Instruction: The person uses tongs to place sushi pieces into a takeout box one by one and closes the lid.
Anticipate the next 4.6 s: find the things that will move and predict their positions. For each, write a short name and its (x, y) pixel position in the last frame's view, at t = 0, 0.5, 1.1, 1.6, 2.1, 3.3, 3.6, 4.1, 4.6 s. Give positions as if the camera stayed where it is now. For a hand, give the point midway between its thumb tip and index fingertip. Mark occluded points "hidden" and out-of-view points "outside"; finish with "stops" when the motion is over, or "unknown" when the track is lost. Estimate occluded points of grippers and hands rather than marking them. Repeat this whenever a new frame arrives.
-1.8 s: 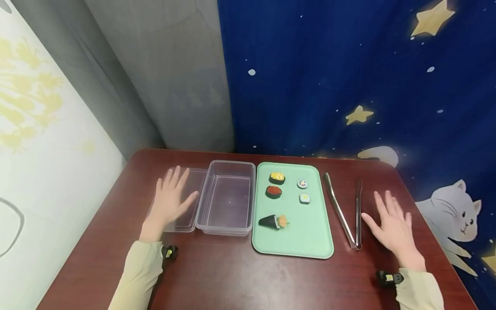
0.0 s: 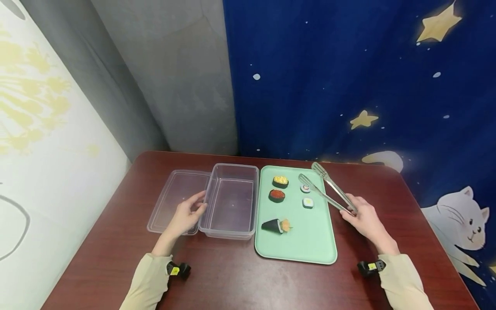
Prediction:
metal tongs: (329, 191) (314, 187) (303, 187) (302, 188) (304, 186) (275, 171) (260, 172) (247, 178) (244, 180)
yellow-topped sushi: (281, 182) (281, 182) (281, 182) (279, 181) (281, 179) (247, 166) (235, 170) (225, 178) (224, 182)
right hand: (340, 204) (323, 198) (314, 196) (313, 196) (315, 194) (286, 174) (272, 175) (260, 177) (254, 176)

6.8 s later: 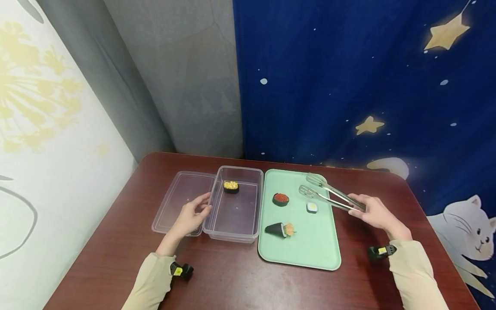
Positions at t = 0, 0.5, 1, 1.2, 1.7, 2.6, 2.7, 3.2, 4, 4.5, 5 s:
metal tongs: (333, 195) (334, 199) (335, 199) (335, 196) (323, 182) (273, 179) (272, 179) (261, 179) (256, 181) (257, 181) (271, 177)
round white sushi roll with pink center: (310, 193) (310, 193) (311, 191) (311, 187) (298, 174) (250, 178) (248, 179) (246, 185) (246, 186) stops
right hand: (345, 205) (347, 208) (348, 209) (348, 205) (335, 191) (285, 179) (283, 179) (274, 175) (270, 173) (271, 175) (283, 174)

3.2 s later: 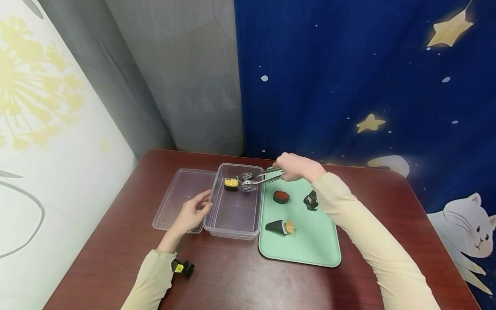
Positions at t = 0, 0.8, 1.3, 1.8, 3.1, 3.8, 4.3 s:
metal tongs: (262, 177) (256, 179) (258, 179) (272, 175) (311, 197) stops
right hand: (275, 173) (270, 171) (272, 173) (283, 172) (324, 202) stops

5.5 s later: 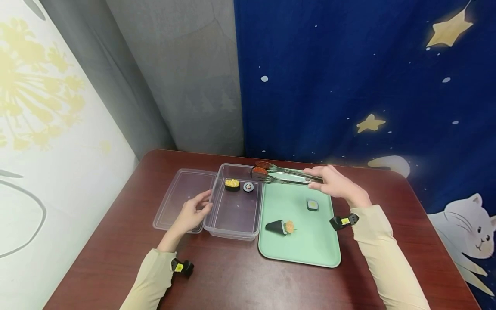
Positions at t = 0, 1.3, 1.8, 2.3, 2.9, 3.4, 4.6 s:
metal tongs: (289, 176) (251, 189) (249, 190) (247, 191) (260, 184) (285, 184) (335, 206)
red roe sushi: (260, 172) (227, 193) (228, 196) stops
right hand: (302, 180) (262, 188) (260, 188) (259, 189) (273, 188) (297, 186) (349, 215)

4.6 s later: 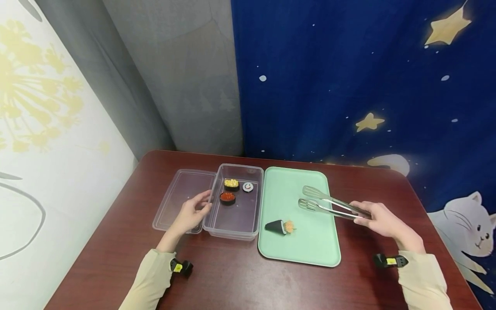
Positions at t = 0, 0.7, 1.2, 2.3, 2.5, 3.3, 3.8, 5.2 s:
metal tongs: (335, 206) (340, 209) (339, 210) (314, 185) (305, 182) (277, 182) (266, 186) (256, 189)
square white sushi roll with green center: (312, 205) (312, 205) (313, 203) (288, 180) (277, 178) (251, 182) (245, 188) (246, 198)
right hand: (349, 214) (353, 217) (354, 218) (328, 192) (318, 186) (289, 185) (278, 186) (271, 182)

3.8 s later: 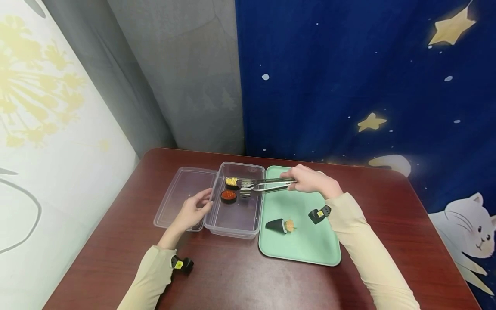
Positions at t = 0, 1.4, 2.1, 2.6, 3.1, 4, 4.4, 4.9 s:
metal tongs: (267, 185) (258, 188) (275, 181) (290, 191) (306, 207) (310, 227) stops
square white sushi roll with green center: (246, 187) (247, 196) stops
right hand: (280, 185) (272, 181) (285, 180) (305, 192) (322, 209) (324, 230) stops

